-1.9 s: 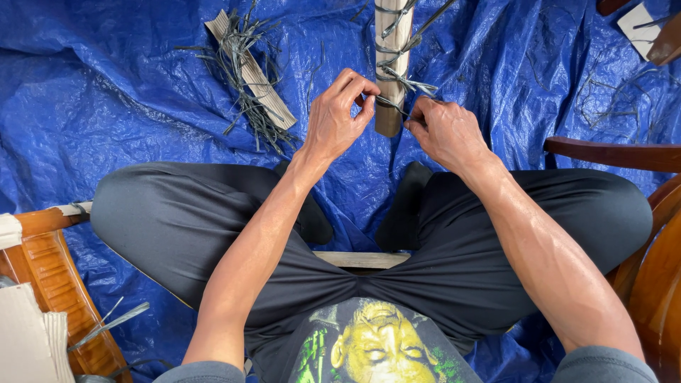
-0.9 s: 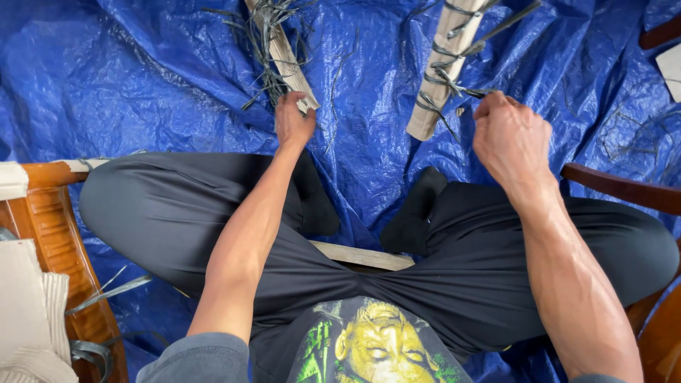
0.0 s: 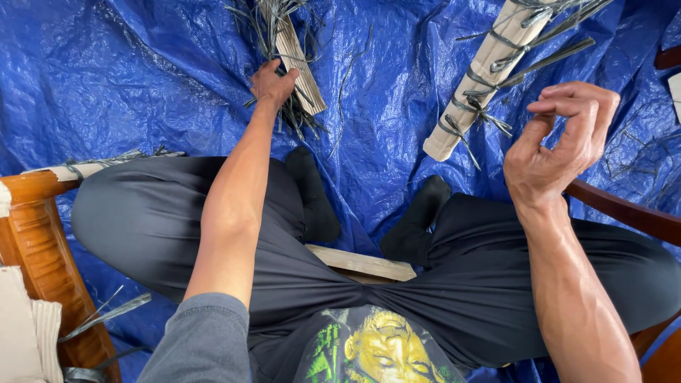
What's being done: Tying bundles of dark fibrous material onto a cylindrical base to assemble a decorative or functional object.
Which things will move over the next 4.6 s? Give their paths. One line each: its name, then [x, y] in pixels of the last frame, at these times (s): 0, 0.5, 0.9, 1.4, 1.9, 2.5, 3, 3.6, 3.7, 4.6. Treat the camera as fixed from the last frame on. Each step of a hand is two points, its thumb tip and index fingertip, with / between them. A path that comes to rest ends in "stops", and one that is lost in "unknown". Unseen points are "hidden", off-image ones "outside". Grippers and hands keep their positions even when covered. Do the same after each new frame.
bundle of dark fibrous strips: [275, 53] [281, 45] [329, 87] [371, 81] [380, 86] [381, 82] [387, 83] [384, 81] [381, 78] [368, 108]
single dark fibrous strip: hidden hidden hidden hidden [401, 79] [419, 72] [429, 67] [463, 59] [471, 55] [570, 61]
left hand: [297, 73]/[279, 62] outside [329, 47]/[343, 60] [355, 74]/[361, 90] [356, 79]/[359, 94] [355, 89]/[352, 103] [356, 94]/[351, 107] [352, 96]/[345, 107] [349, 93]/[343, 102] [266, 46]/[236, 28]
right hand: [551, 118]/[539, 116] [500, 88]/[493, 83] [445, 70]/[443, 66] [445, 73]/[454, 50] [430, 86]/[436, 74] [443, 76]/[470, 77] [450, 66]/[481, 77] [513, 44]/[533, 62] [537, 51]/[546, 62] [622, 93]/[614, 100]

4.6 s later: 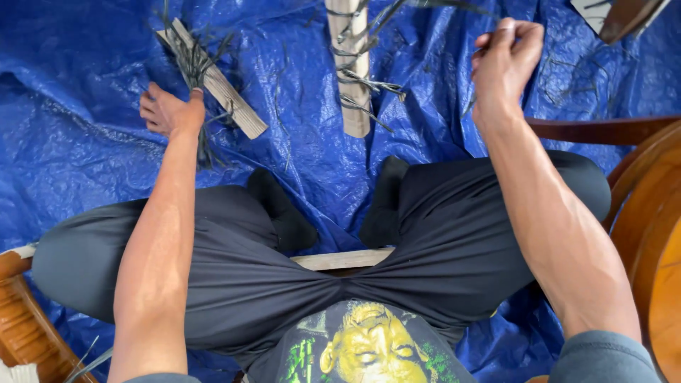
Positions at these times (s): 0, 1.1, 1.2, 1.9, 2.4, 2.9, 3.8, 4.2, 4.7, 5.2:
single dark fibrous strip: [452, 5] [362, 101] [356, 105] [349, 135] [348, 138] [349, 127] [350, 136] [352, 138] [362, 116] [359, 117]
left hand: [197, 87]/[164, 81] [338, 96]/[338, 97] [337, 99]/[335, 97] [335, 130]/[328, 131] [346, 141]/[347, 130] [346, 132]/[338, 131] [344, 113]/[341, 124] [350, 122]/[347, 124] [342, 114]/[349, 120] [324, 111]/[328, 117]
right hand: [509, 16]/[507, 25] [386, 99]/[382, 95] [388, 106]/[387, 104] [362, 142]/[372, 144] [352, 148]/[357, 142] [362, 129]/[361, 124] [364, 138]/[355, 130] [367, 138]/[362, 128] [379, 124]/[385, 122] [380, 119]/[387, 118]

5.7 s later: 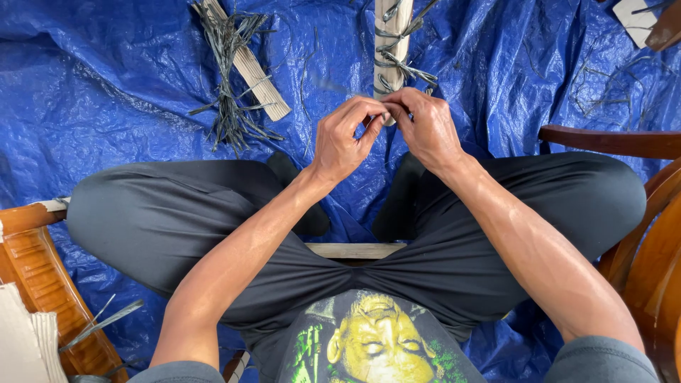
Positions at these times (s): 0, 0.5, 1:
left hand: [384, 117]/[381, 112] [383, 106]/[389, 98] [390, 110]/[387, 105]
right hand: [390, 108]/[390, 100] [395, 114]/[391, 108] [400, 112]/[403, 108]

